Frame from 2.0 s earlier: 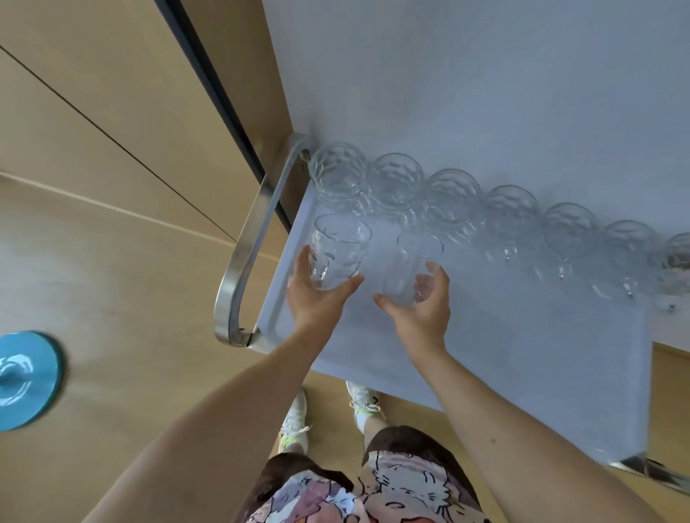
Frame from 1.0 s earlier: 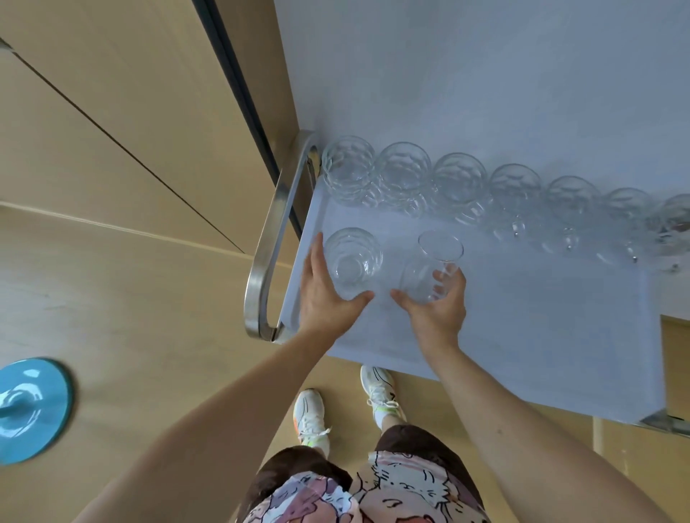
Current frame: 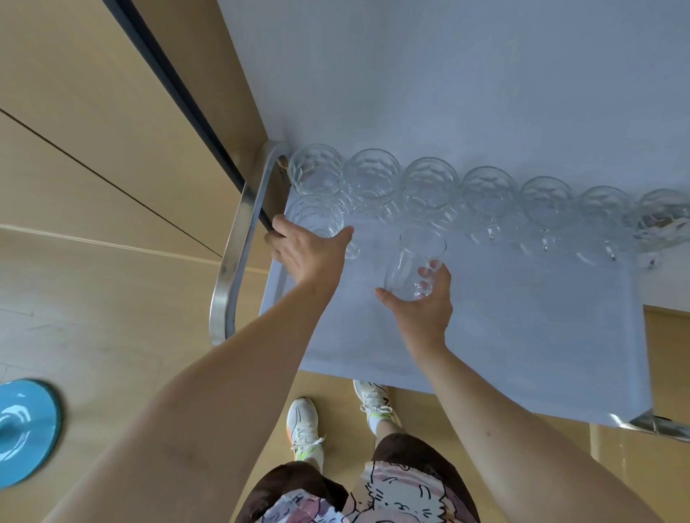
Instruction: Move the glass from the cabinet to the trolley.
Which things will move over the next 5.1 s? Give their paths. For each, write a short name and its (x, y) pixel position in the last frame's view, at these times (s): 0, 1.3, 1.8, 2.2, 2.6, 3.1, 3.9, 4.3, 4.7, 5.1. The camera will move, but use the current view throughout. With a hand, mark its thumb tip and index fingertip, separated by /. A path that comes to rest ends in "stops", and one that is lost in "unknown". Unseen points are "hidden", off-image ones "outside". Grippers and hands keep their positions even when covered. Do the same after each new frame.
tall clear glass tumbler: (415, 262) (405, 391) (447, 485) (439, 470) (421, 407) (429, 357) (455, 309) (468, 281) (472, 261) (469, 260)
left hand: (353, 230)/(288, 220) (331, 373)/(316, 324) (373, 463)/(353, 411) (386, 454)/(371, 417) (387, 396)/(375, 367) (396, 350)/(390, 328) (423, 303)/(421, 286) (423, 302)/(420, 293) stops
right hand: (376, 288)/(424, 262) (363, 404)/(422, 378) (400, 489)/(455, 460) (402, 478)/(445, 451) (392, 413)/(428, 390) (402, 363)/(438, 341) (428, 313)/(468, 298) (444, 286)/(481, 275) (451, 267)/(486, 256) (448, 266)/(485, 254)

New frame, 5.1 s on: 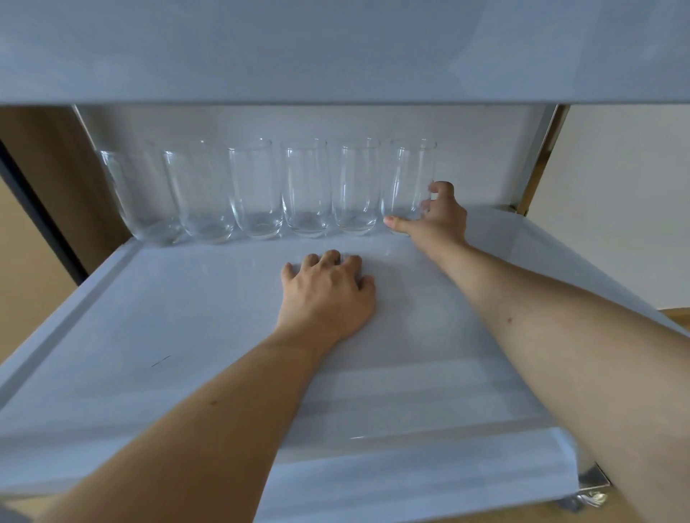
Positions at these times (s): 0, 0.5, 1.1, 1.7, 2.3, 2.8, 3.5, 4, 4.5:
left hand: (360, 273)/(352, 277) (362, 273)/(352, 276) (376, 297)/(354, 281) unknown
right hand: (383, 218)/(428, 189) (394, 241)/(429, 214) (405, 320)/(428, 299) unknown

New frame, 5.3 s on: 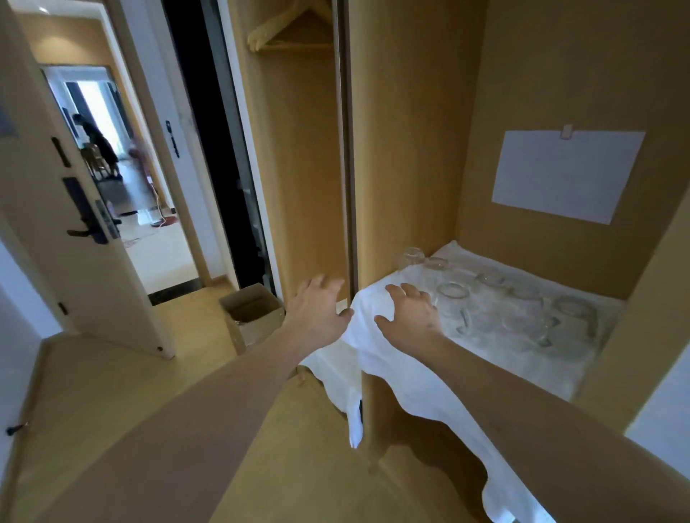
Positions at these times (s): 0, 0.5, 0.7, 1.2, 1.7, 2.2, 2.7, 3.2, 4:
tall clear glass tumbler: (411, 264) (411, 264) (411, 264) (411, 264) (411, 264) (418, 260) (432, 219) (454, 191) (416, 182)
tall clear glass tumbler: (436, 272) (436, 272) (436, 272) (436, 272) (436, 272) (441, 268) (466, 227) (504, 187) (480, 219)
left hand: (351, 306)/(340, 278) (389, 275)/(386, 257) (395, 273)/(394, 256) (395, 266)/(404, 247) (410, 266)/(419, 247) (411, 278)/(432, 257) (429, 242)/(441, 219) (461, 197)/(444, 177) (419, 198)/(427, 189)
right hand: (378, 314)/(388, 285) (403, 286)/(418, 266) (408, 282)/(425, 264) (411, 277)/(434, 265) (421, 270)/(445, 248) (428, 284)/(440, 262) (455, 243)/(475, 216) (488, 209)/(534, 189) (448, 233)/(499, 235)

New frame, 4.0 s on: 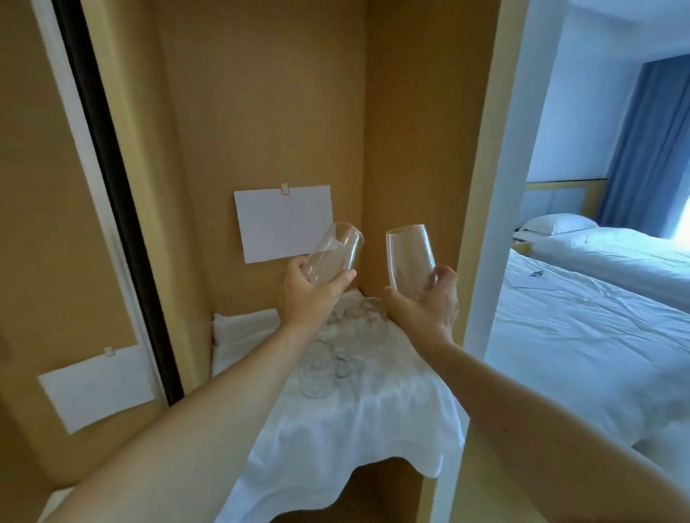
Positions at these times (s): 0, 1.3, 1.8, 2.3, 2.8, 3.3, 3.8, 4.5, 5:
tall clear glass tumbler: (333, 254) outside outside outside outside outside outside outside outside
tall clear glass tumbler: (411, 264) outside outside outside outside outside outside outside outside
left hand: (355, 269)/(316, 260) outside outside outside outside outside outside outside outside
right hand: (387, 288)/(430, 270) outside outside outside outside outside outside outside outside

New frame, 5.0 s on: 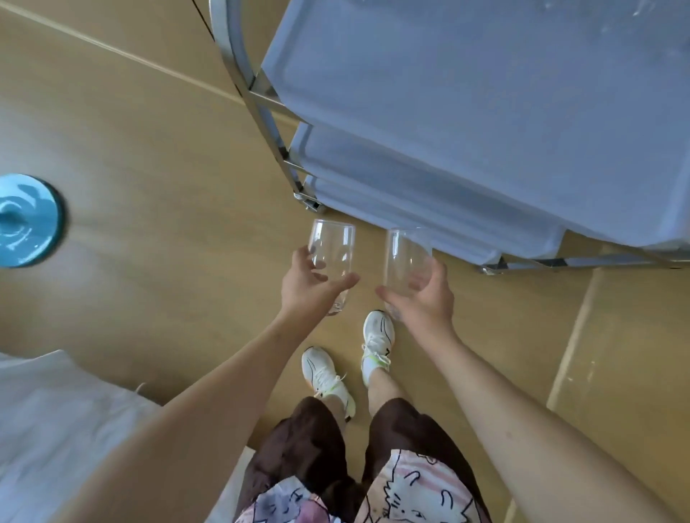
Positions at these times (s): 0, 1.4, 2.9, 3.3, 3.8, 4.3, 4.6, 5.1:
tall clear glass tumbler: (330, 264) (389, 170) (487, 143) (487, 144) (486, 144) (485, 146) (514, 151) (574, 147)
tall clear glass tumbler: (408, 271) (412, 224) (520, 167) (522, 155) stops
left hand: (359, 273)/(318, 246) (407, 179)/(383, 148) (494, 164)/(489, 116) (495, 163)/(489, 119) (494, 162)/(489, 118) (492, 167)/(488, 118) (494, 171)/(495, 131) (490, 173)/(498, 161)
right hand: (374, 287)/(422, 256) (408, 185)/(451, 169) (523, 131)/(575, 120) (523, 121)/(572, 107) (526, 120)/(579, 112) (476, 141)/(502, 123) (508, 140)/(540, 129) (575, 130)/(604, 132)

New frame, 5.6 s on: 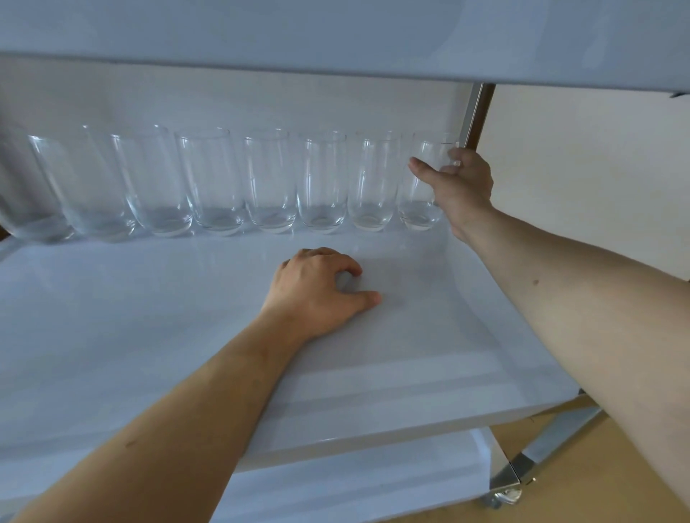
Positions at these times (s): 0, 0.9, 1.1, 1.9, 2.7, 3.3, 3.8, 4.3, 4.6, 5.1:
left hand: (379, 291)/(360, 272) (377, 286)/(362, 268) (370, 303)/(356, 281) unknown
right hand: (409, 157)/(447, 152) (396, 236)/(428, 206) (397, 277)/(426, 243) unknown

